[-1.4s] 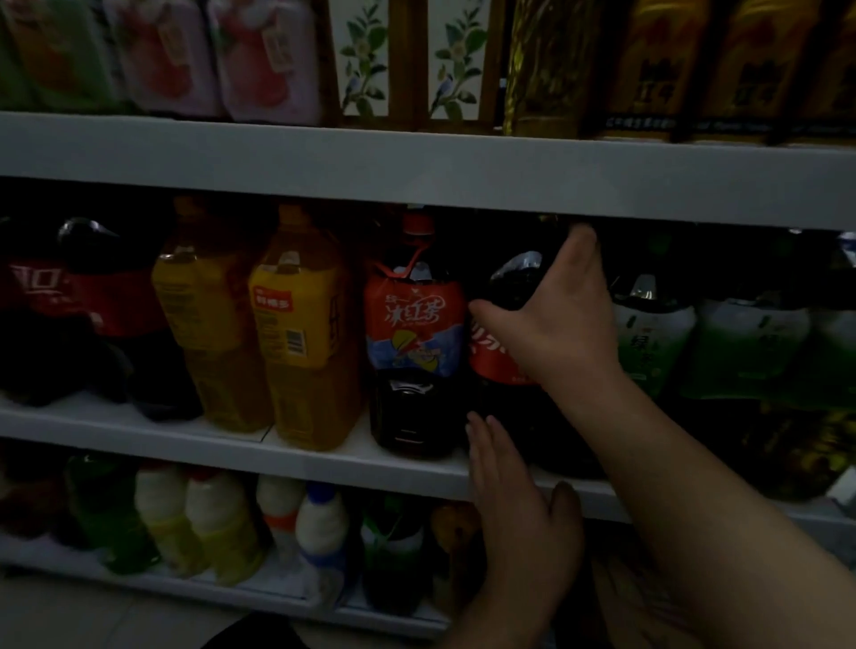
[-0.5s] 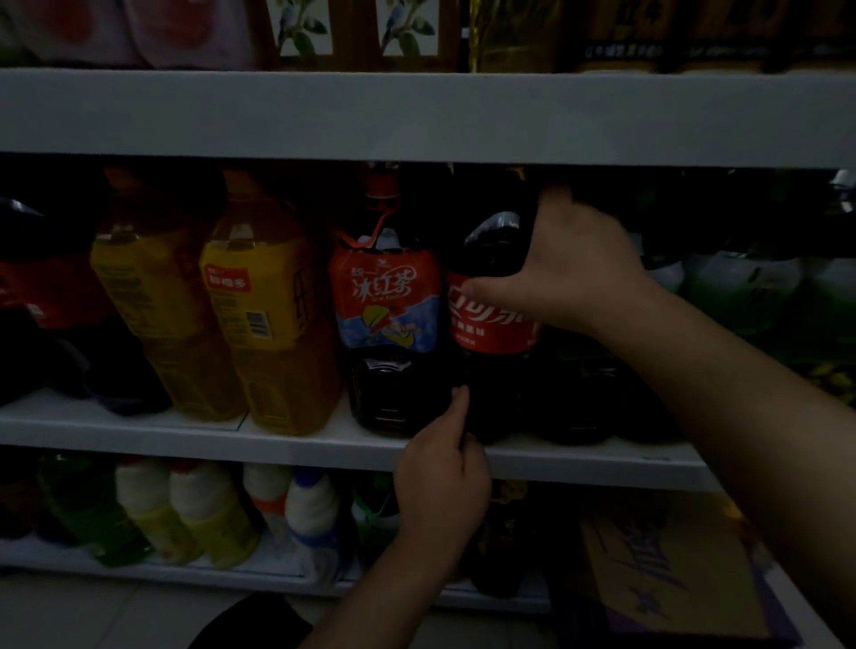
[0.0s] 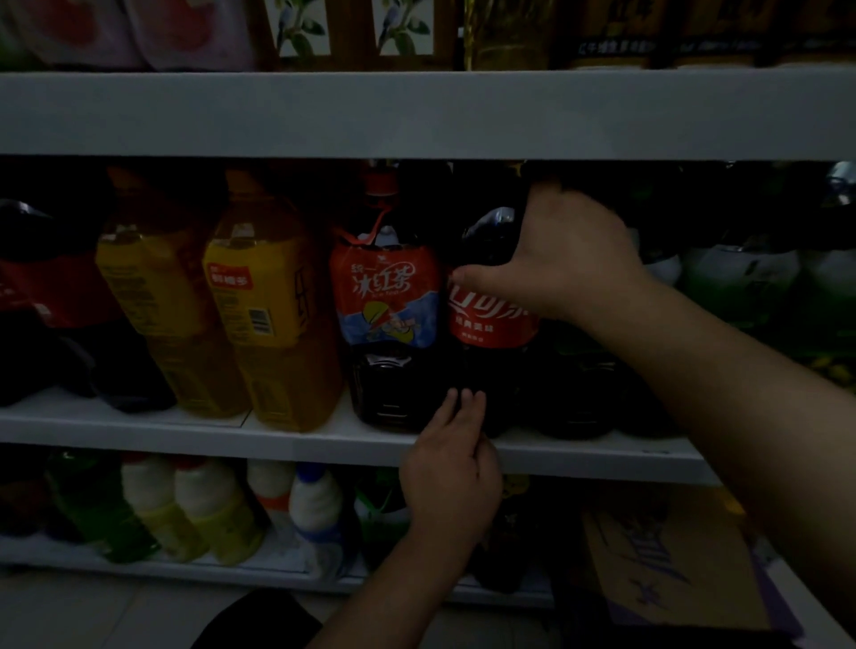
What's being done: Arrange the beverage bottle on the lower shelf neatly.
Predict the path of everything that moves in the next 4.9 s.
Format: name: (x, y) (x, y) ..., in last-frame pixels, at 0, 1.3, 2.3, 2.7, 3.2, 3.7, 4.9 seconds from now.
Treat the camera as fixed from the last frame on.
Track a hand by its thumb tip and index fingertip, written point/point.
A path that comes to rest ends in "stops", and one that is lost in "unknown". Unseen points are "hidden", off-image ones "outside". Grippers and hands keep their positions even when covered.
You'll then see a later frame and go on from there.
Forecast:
dark bottle with yellow handle: (508, 535) (497, 543) (509, 539) (509, 547) (503, 554) (427, 592) (427, 592)
orange drink bottle with dark label: (449, 519) (449, 519) (449, 519) (449, 519) (449, 519) (442, 528) (440, 534)
left hand: (479, 439)/(484, 394) (425, 520)/(435, 514) (391, 537)/(399, 533) (380, 521)/(382, 522) (372, 519)/(357, 516) (367, 519)/(365, 499) (348, 538)/(355, 522)
right hand: (456, 265)/(511, 192) (474, 530)/(528, 482) (512, 487)/(523, 473) (513, 501)/(513, 494) (509, 495)/(517, 472) (425, 480)/(431, 469) (431, 481)/(436, 461)

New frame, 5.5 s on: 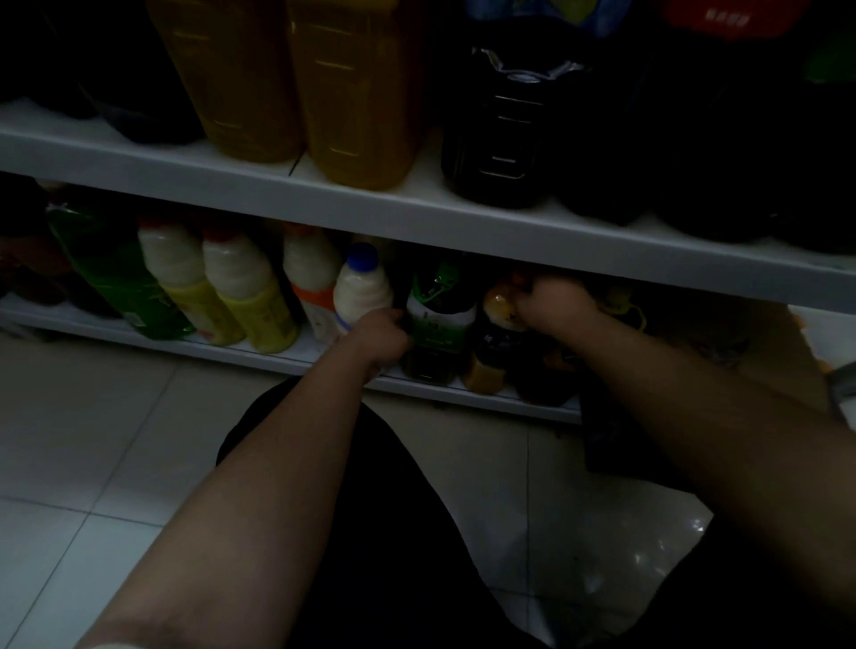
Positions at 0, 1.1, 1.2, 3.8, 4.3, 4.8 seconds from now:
orange drink bottle with dark label: (496, 340) (506, 304) (506, 304) hidden hidden hidden
white bottle with blue cap: (362, 297) (357, 316) (359, 318) (365, 331) stops
white bottle with orange label: (314, 281) (314, 281) (314, 281) (310, 290) (301, 293) (305, 297)
left hand: (412, 340)/(410, 329) (282, 325)/(288, 322) unknown
right hand: (503, 283)/(515, 275) (348, 292)/(366, 253) (334, 284)/(369, 254) (288, 240)/(293, 226) (268, 244)/(276, 222) (276, 243)/(288, 242)

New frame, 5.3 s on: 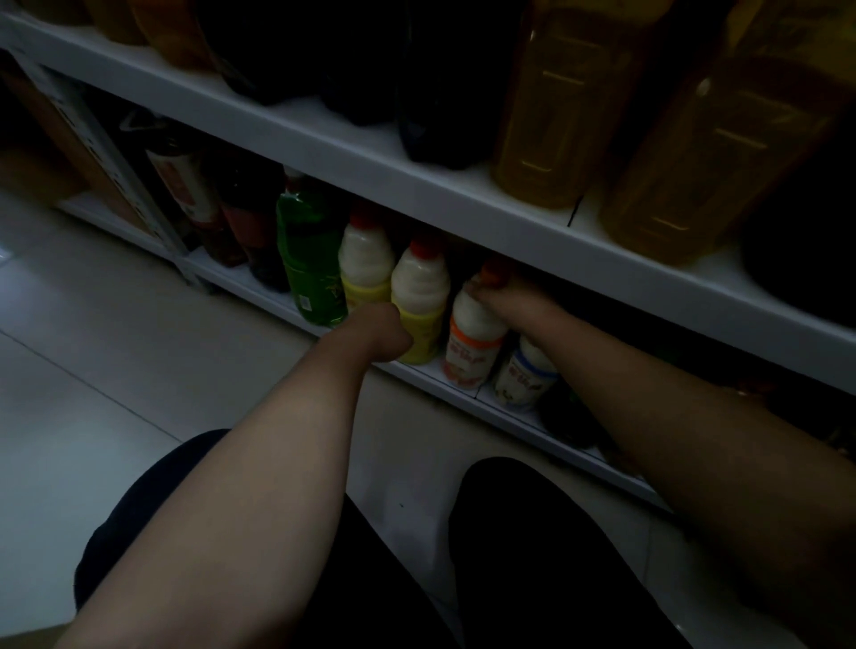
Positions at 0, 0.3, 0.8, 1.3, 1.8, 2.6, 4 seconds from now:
white bottle with orange label: (475, 335) (471, 341) (469, 351) stops
white bottle with yellow label: (419, 302) (419, 302) (410, 305) (403, 307) (408, 309) (407, 299) (384, 322)
white bottle with yellow label: (366, 268) (366, 268) (366, 268) (366, 268) (366, 268) (366, 268) (356, 284)
left hand: (406, 332)/(400, 318) (389, 312)/(384, 311) (395, 315)/(404, 286) (389, 330)/(403, 298) (395, 314)/(397, 309) (342, 289)/(339, 289) (284, 267)/(289, 272)
right hand: (466, 278)/(484, 260) (450, 280)/(473, 241) unknown

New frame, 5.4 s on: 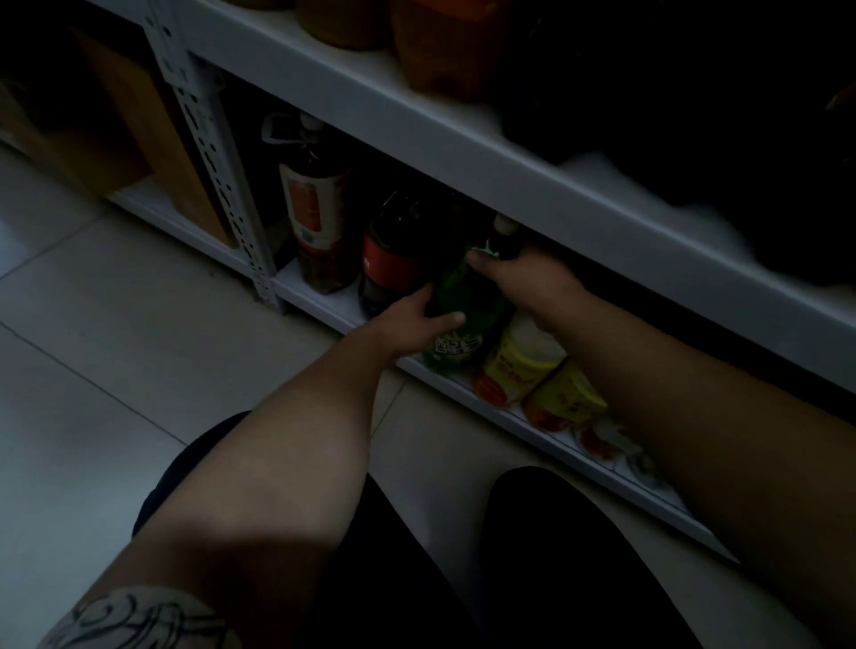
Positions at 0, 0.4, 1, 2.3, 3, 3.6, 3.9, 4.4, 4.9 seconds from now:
left hand: (465, 313)/(454, 284) (449, 300)/(452, 290) (448, 321)/(448, 307) (418, 325)/(384, 280) (381, 296)/(353, 252) (388, 317)/(375, 279) (371, 304)/(351, 292) (288, 215)/(260, 206) (316, 165)/(297, 139)
right hand: (466, 249)/(487, 234) (484, 239)/(521, 241) (490, 252)/(519, 248) (394, 181)/(394, 208) (398, 186)/(408, 206) (419, 197)/(437, 193) (394, 225)/(430, 201) (340, 211)/(329, 182) (347, 293)/(339, 281)

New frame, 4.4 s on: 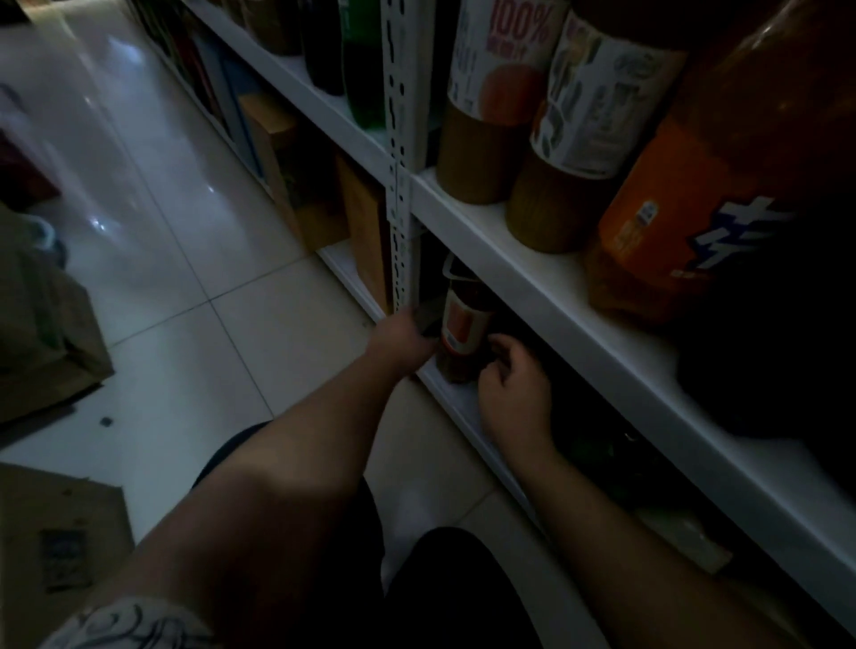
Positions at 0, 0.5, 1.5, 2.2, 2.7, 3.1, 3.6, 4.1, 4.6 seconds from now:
peach juice bottle: (495, 87) (495, 87) (495, 87) (495, 87) (495, 87) (495, 87) (513, 40) (527, 46) (522, 59)
orange juice bottle with white label: (591, 120) (591, 120) (591, 120) (591, 120) (591, 120) (591, 120) (591, 120) (612, 108) (610, 111)
left hand: (443, 338)/(423, 319) (480, 296)/(471, 267) (449, 333)/(456, 302) (464, 341)/(470, 318) (438, 332)/(451, 329) (429, 337)/(446, 330) (495, 76)/outside (525, 85)/outside (518, 120)/(482, 17)
right hand: (490, 365)/(488, 333) (472, 424)/(468, 408) (452, 337)/(480, 328) (429, 393)/(477, 352) (430, 358)/(480, 340) (432, 347)/(441, 337) outside outside outside

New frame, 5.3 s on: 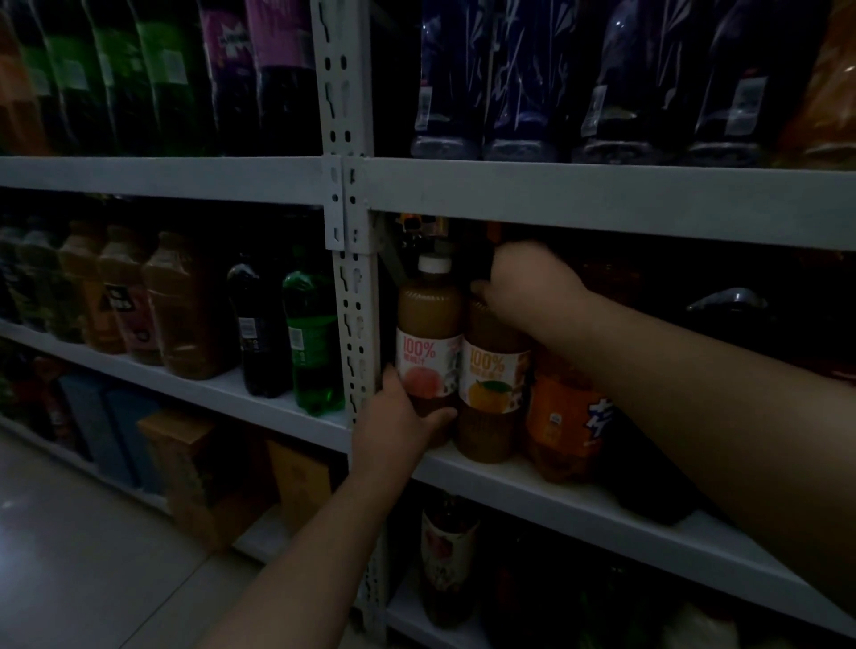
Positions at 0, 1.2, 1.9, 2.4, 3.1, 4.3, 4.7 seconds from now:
orange Fanta bottle: (571, 395) (580, 376) (578, 385) (577, 386) (586, 372) stops
cola bottle with black lettering: (702, 368) (702, 368) (702, 368) (702, 368) (702, 368) (816, 402) (801, 396)
large red-label Coca-Cola bottle: (845, 403) (845, 403) (845, 403) (845, 403) (845, 403) (822, 411) (821, 413)
left hand: (451, 404)/(398, 368) (617, 465)/(554, 412) (606, 476)/(532, 406) (599, 484)/(525, 410) (629, 494)/(557, 419) (729, 491)/(638, 415) (738, 441)/(634, 376)
right hand: (477, 279)/(491, 280) (592, 283)/(616, 224) (558, 300)/(582, 247) (565, 291)/(592, 253) outside outside (855, 276)/outside

